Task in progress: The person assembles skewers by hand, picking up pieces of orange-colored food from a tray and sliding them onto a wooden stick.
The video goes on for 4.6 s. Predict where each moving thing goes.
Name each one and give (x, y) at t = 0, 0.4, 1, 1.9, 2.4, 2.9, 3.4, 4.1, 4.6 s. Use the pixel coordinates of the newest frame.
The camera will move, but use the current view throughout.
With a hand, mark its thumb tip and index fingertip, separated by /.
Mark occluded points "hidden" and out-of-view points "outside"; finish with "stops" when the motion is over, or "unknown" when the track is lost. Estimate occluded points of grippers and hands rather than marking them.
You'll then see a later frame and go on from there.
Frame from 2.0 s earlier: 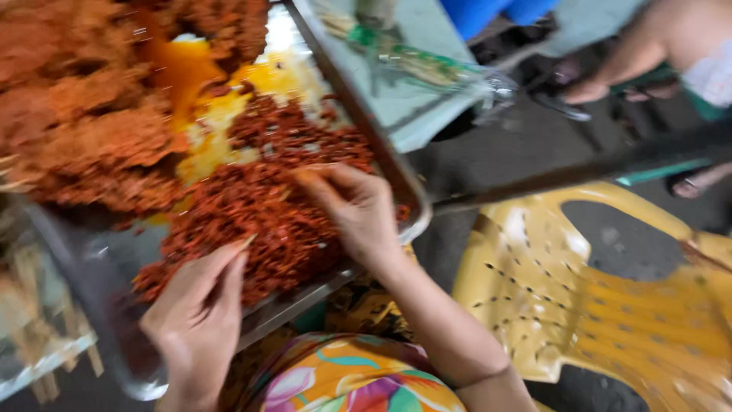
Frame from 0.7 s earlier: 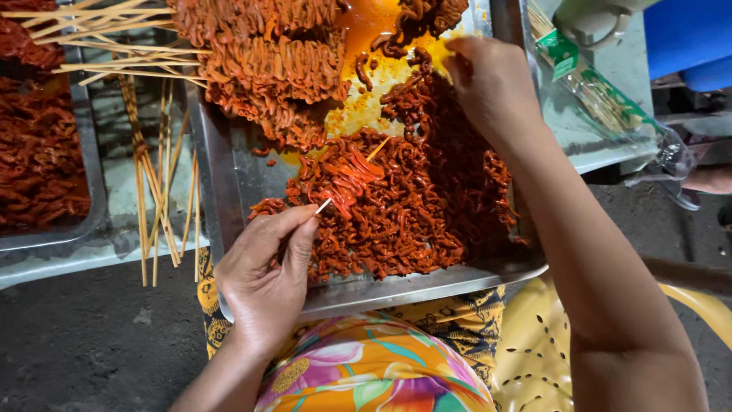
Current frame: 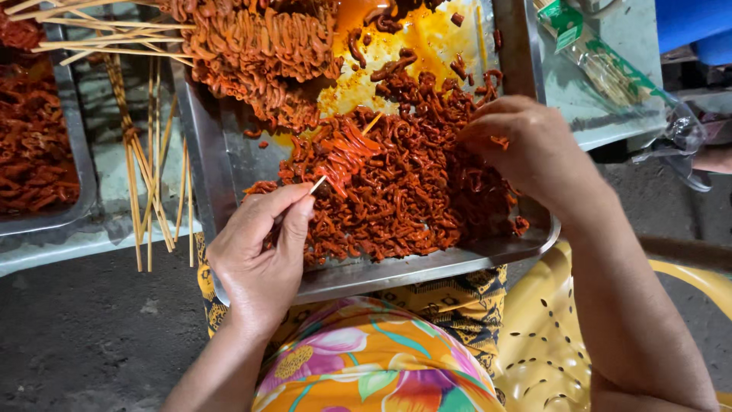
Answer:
wooden skewer threaded with orange food: (345, 153) (348, 154) (351, 152) (356, 146) (356, 144) (369, 148) (410, 187) stops
orange food strip: hidden hidden hidden hidden hidden (473, 173) (473, 162) (453, 166) (449, 171)
left hand: (309, 198)/(300, 188) (309, 195)/(302, 185) (309, 197)/(301, 183) (310, 191)/(304, 178) (312, 188)/(307, 175) (322, 189)/(316, 178) (357, 217)/(358, 202) (365, 222)/(367, 205) (360, 223)/(364, 203)
right hand: (471, 150)/(465, 135) (438, 118)/(442, 99) (498, 140)/(499, 126) (505, 170)/(505, 149) (503, 195)/(500, 178) (482, 175)/(476, 154) (486, 174)/(487, 155) (474, 165)/(460, 150) (471, 167)/(466, 154)

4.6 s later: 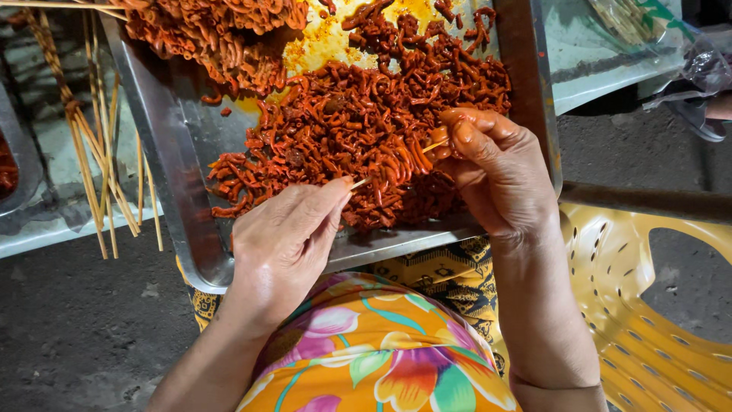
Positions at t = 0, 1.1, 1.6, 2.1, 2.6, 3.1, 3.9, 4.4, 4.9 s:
wooden skewer threaded with orange food: (399, 161) (397, 161) (402, 158) (393, 160) (396, 162) (406, 171) (400, 170) (400, 179) (406, 183)
orange food strip: hidden hidden hidden (436, 134) (436, 140) (438, 152) hidden hidden hidden
left hand: (343, 202)/(345, 180) (339, 201)/(345, 179) (342, 199)/(347, 180) (341, 198)/(343, 180) (342, 199)/(341, 182) (341, 206)/(345, 185) (341, 206)/(340, 188) (341, 211)/(343, 194) (339, 209)/(339, 197)
right hand: (467, 133)/(461, 118) (464, 143)/(464, 130) (467, 138)/(468, 110) (468, 133)/(465, 116) (468, 144)/(469, 126) (467, 148)/(471, 132) (479, 152)/(467, 125) (464, 156)/(451, 135) (460, 172)/(460, 143)

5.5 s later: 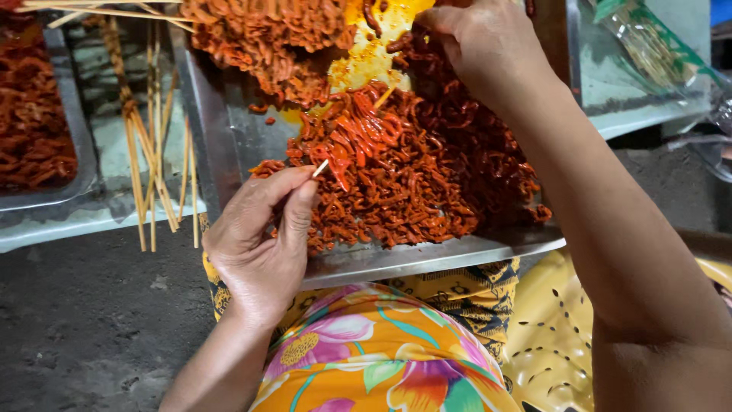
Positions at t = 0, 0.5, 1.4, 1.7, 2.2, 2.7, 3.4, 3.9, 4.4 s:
wooden skewer threaded with orange food: (357, 132) (351, 128) (385, 146) (399, 151) (401, 146) (403, 151) (384, 155) (379, 154) (376, 152)
orange food strip: hidden hidden (438, 108) (439, 113) (442, 118) (437, 123) hidden hidden hidden
left hand: (311, 182)/(302, 172) (305, 182)/(296, 168) (333, 187)/(329, 175) (347, 192)/(344, 181) (348, 188)/(345, 174) (347, 196)/(347, 176) (333, 202)/(327, 185) (333, 199)/(324, 185) (329, 197)/(323, 186)
right hand: (450, 31)/(440, 28) (433, 38)/(436, 16) (462, 100)/(457, 78) (471, 107)/(463, 96) (473, 113)/(462, 103) (461, 127)/(461, 109) (455, 32)/(448, 12) (450, 39)/(433, 28) (470, 22)/(470, 11)

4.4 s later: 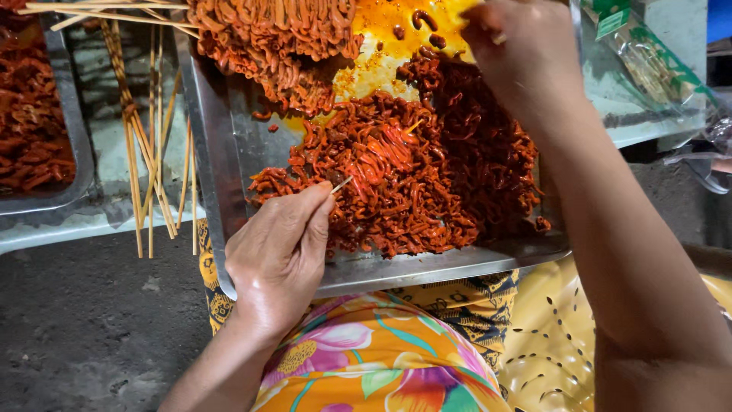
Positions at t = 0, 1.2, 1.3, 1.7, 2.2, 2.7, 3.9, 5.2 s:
wooden skewer threaded with orange food: (377, 157) (381, 152) (379, 149) (376, 143) (377, 147) (384, 147) (394, 173) (423, 192)
left hand: (328, 200)/(322, 189) (329, 194)/(324, 184) (327, 189)/(322, 182) (324, 184)/(319, 177) (325, 186)/(320, 180) (329, 187)/(324, 178) (342, 205)/(340, 194) (363, 222)/(377, 210)
right hand: (472, 32)/(473, 22) (454, 86)/(451, 75) (464, 114)/(457, 101) (487, 213)/(483, 195) (497, 210)/(495, 190) (435, 210)/(443, 193) (480, 165)/(474, 151) (477, 177)/(482, 166)

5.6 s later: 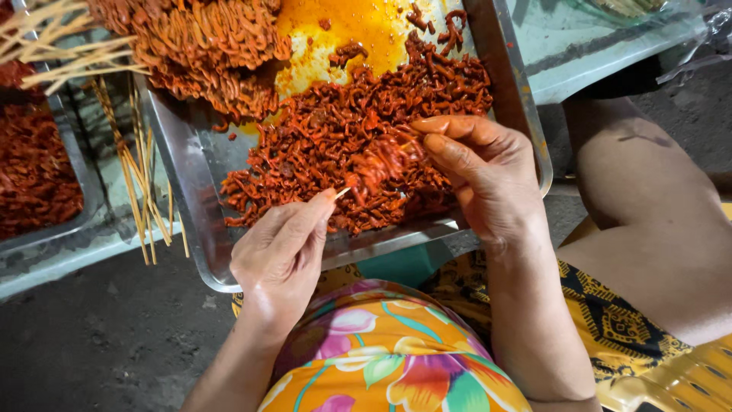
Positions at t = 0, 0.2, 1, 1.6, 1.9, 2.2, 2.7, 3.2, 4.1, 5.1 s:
wooden skewer threaded with orange food: (381, 166) (382, 166) (376, 162) (381, 161) (379, 163) (382, 163) (388, 166) (392, 174) (398, 163) (385, 168)
orange food strip: hidden hidden hidden hidden (445, 145) (418, 135) (421, 142) (422, 154) hidden hidden
left hand: (325, 209)/(325, 194) (330, 210)/(327, 193) (326, 207)/(321, 195) (339, 209)/(334, 196) (336, 205)/(328, 195) (338, 208)/(331, 196) (343, 208)/(337, 197) (337, 216)/(340, 199) (349, 206)/(346, 194) (352, 206)/(349, 196)
right hand: (437, 144)/(436, 124) (438, 137)/(436, 118) (424, 153)/(428, 134) (424, 145)/(418, 125) (454, 145)/(451, 138) (441, 152)/(429, 147) (443, 142)/(439, 137) (439, 156)/(441, 142) (404, 167)/(413, 128) (431, 133)/(417, 124)

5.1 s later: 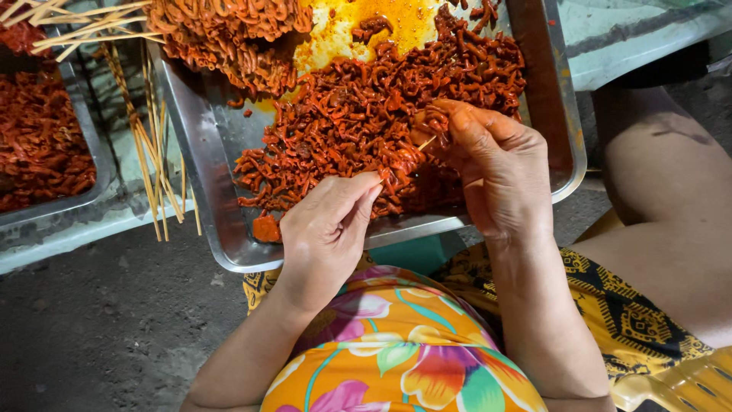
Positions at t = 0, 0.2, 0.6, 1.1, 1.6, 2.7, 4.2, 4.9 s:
wooden skewer threaded with orange food: (414, 151) (408, 149) (334, 133) (288, 114) (232, 104) (238, 110) (240, 104) (248, 94)
left hand: (378, 189)/(376, 178) (379, 186)/(376, 175) (308, 178)/(303, 170) (274, 169)/(268, 154) (233, 164)/(226, 149) (236, 167)/(228, 153) (235, 166)/(228, 148) (243, 162)/(235, 144)
right hand: (464, 118)/(450, 108) (439, 134)/(435, 127) (585, 96)/(577, 77) (470, 166)/(463, 137) (369, 207)/(341, 161) (347, 236)/(306, 203) (367, 196)/(345, 160) (312, 218)/(274, 173)

